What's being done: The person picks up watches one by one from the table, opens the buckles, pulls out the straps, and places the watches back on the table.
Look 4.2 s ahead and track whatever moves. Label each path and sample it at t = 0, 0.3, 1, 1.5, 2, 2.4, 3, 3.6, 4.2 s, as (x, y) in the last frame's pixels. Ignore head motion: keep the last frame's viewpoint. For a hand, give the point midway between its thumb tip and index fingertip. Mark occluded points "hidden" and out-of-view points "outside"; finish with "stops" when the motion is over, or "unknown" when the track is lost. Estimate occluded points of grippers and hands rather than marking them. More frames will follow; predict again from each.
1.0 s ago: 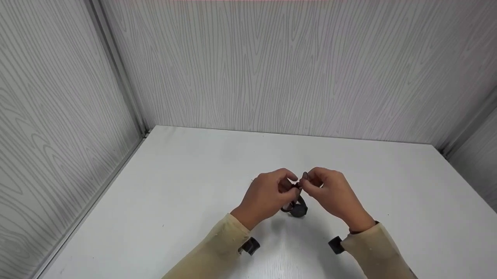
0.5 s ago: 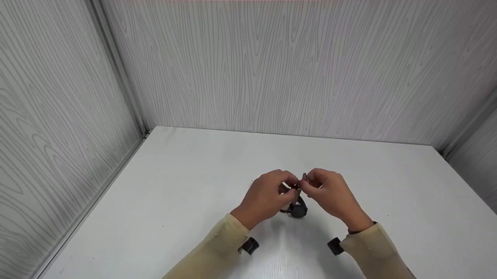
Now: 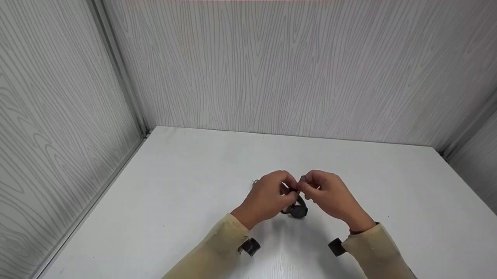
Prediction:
dark watch with a thin strap: (296, 191) (295, 193) (295, 201) (291, 200) (296, 197) (298, 195) (292, 189) (296, 186) (293, 183)
left hand: (293, 187) (291, 189) (296, 190) (295, 184) (298, 185) (300, 184) (296, 171) (296, 173) (283, 160)
right hand: (298, 185) (295, 186) (294, 181) (294, 180) (299, 176) (298, 173) (292, 181) (295, 176) (295, 180)

